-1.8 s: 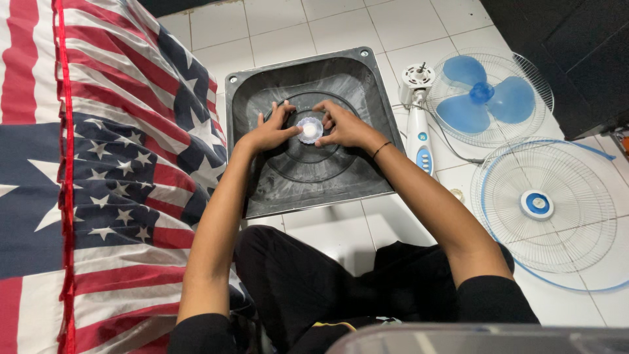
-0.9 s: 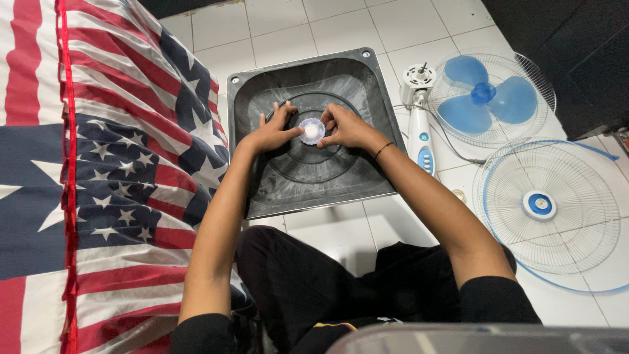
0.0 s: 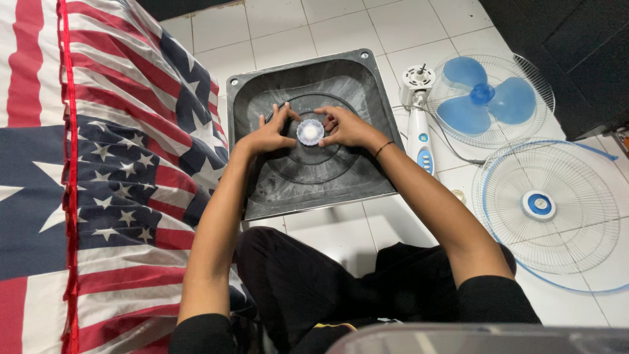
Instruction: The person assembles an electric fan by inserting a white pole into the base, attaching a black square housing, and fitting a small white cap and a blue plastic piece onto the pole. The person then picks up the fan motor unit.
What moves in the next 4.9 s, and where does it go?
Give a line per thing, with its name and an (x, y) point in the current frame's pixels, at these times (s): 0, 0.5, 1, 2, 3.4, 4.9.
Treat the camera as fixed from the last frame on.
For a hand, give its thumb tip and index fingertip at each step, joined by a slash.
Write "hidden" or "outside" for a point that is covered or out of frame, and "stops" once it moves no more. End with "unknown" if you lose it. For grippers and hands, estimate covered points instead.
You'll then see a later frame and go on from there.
left hand: (296, 148)/(302, 122) (297, 133)/(302, 117) (299, 141)/(302, 119) (302, 145)/(301, 123) (299, 144)/(303, 123) (294, 135)/(298, 118)
right hand: (321, 147)/(314, 113) (321, 145)/(320, 122) (321, 145)/(319, 117) (319, 147)/(322, 122) (319, 147)/(320, 114) (317, 147)/(320, 125)

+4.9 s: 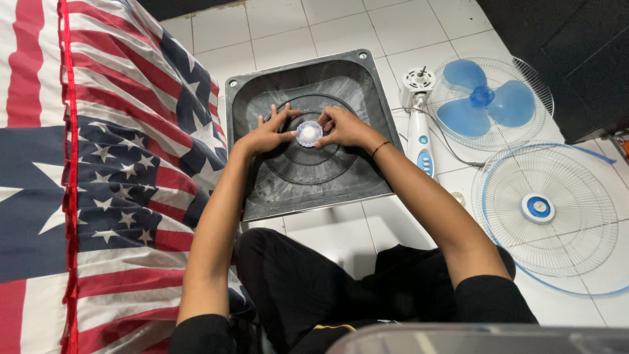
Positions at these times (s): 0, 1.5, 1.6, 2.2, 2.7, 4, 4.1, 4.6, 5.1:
left hand: (296, 136)/(300, 118) (295, 135)/(300, 123) (296, 133)/(298, 122) (302, 143)/(308, 123) (304, 153)/(293, 121) (306, 147)/(306, 125) (307, 146)/(308, 124) (304, 157)/(288, 110) (308, 158)/(289, 108)
right hand: (318, 147)/(321, 126) (319, 146)/(315, 120) (318, 146)/(319, 124) (321, 149)/(312, 114) (318, 148)/(318, 125) (313, 150)/(320, 124) (313, 149)/(322, 124) (315, 153)/(305, 120) (315, 151)/(311, 123)

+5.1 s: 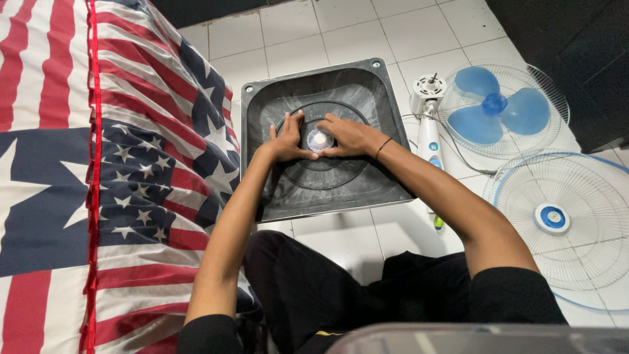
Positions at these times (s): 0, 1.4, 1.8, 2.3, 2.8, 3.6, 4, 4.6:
square fan base, white top and black underside: (324, 142) (328, 145) (325, 142) (328, 143) (324, 139) (324, 147) (327, 147) (327, 160)
round translucent white locking nut: (320, 141) (324, 143) (324, 139) (324, 141) (322, 138) (325, 153) (330, 153) (329, 165)
left hand: (317, 161)/(298, 113) (320, 172)/(308, 117) (323, 170)/(304, 118) (322, 173)/(308, 124) (247, 113)/(237, 109) (239, 112)/(251, 110) (249, 133)/(259, 125) (255, 149)/(275, 143)
right hand: (323, 155)/(319, 127) (322, 156)/(327, 131) (335, 139)/(341, 93) (388, 119)/(395, 110) (389, 121)/(390, 118) (409, 99)/(402, 105) (405, 106)/(392, 113) (397, 128)/(376, 133)

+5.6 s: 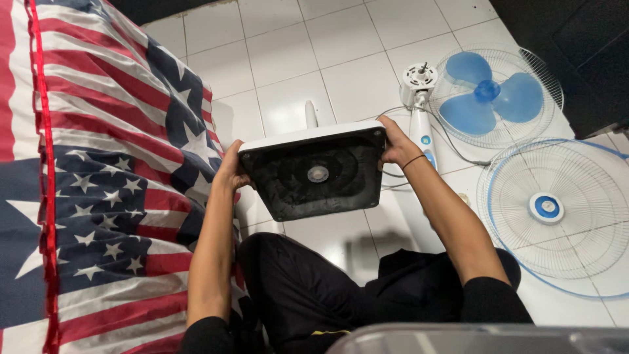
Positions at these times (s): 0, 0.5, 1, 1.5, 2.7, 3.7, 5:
square fan base, white top and black underside: (314, 167) (307, 153) (308, 173) (308, 177) (313, 181) (312, 189) (312, 189)
white fan pole: (311, 114) (295, 82) (291, 88) (290, 102) (297, 141) (303, 156) (299, 158)
left hand: (247, 139)/(260, 148) (239, 157)/(245, 155) (250, 176)/(255, 185) (263, 182)/(249, 180) (302, 116)/(287, 117) (309, 144)/(296, 135) (303, 143)/(290, 128)
right hand: (375, 114)/(361, 127) (372, 129)/(361, 127) (362, 158)/(359, 162) (360, 171)/(367, 169) (357, 179)/(365, 170) (290, 146)/(297, 124) (293, 129)/(284, 109)

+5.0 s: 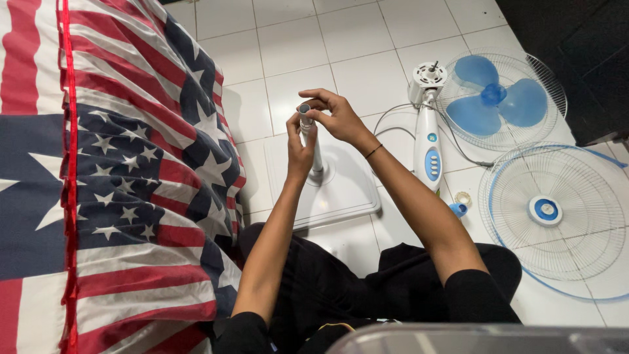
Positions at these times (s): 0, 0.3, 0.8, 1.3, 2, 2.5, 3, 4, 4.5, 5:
blue plastic collar: (457, 209) (457, 209) (457, 209) (457, 209) (457, 209) (457, 209) (457, 209) (459, 191) (467, 170) (319, 128)
left hand: (317, 129)/(304, 114) (313, 122)/(308, 113) (302, 117)/(315, 112) (309, 120)/(304, 112) (309, 124)/(301, 108) (297, 116)/(291, 111) (297, 120)/(282, 109) (303, 123)/(291, 114) (308, 123)/(296, 114) (311, 126)/(297, 116)
right hand: (308, 114)/(301, 94) (307, 115)/(308, 95) (321, 135)/(320, 112) (316, 147)/(314, 124) (367, 150)/(368, 132) (468, 169)/(472, 160) (450, 197)/(458, 188) (460, 187)/(456, 187) (477, 157)/(461, 145) (325, 116)/(329, 94)

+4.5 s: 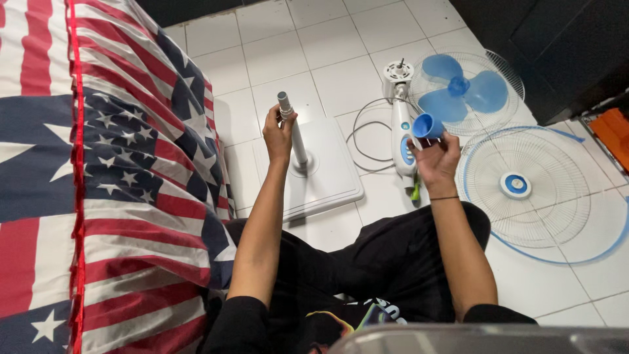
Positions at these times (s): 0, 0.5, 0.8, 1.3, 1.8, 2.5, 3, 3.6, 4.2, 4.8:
blue plastic collar: (428, 127) (294, 92) (271, 77) (279, 97) (281, 99) (283, 96) (284, 96) (284, 97) (285, 100) (287, 103)
left hand: (296, 113)/(284, 107) (298, 116)/(286, 108) (299, 118)/(287, 109) (297, 124)/(273, 103) (298, 124)/(275, 103) (287, 119)/(262, 99) (294, 128)/(280, 109) stops
right hand: (447, 130)/(433, 123) (308, 99)/(310, 80) (279, 87)/(282, 69) (287, 108)/(286, 94) (285, 117)/(292, 101) (289, 115)/(290, 93) (283, 124)/(300, 87) (298, 117)/(300, 90) (294, 119)/(296, 96) (290, 127)/(297, 102)

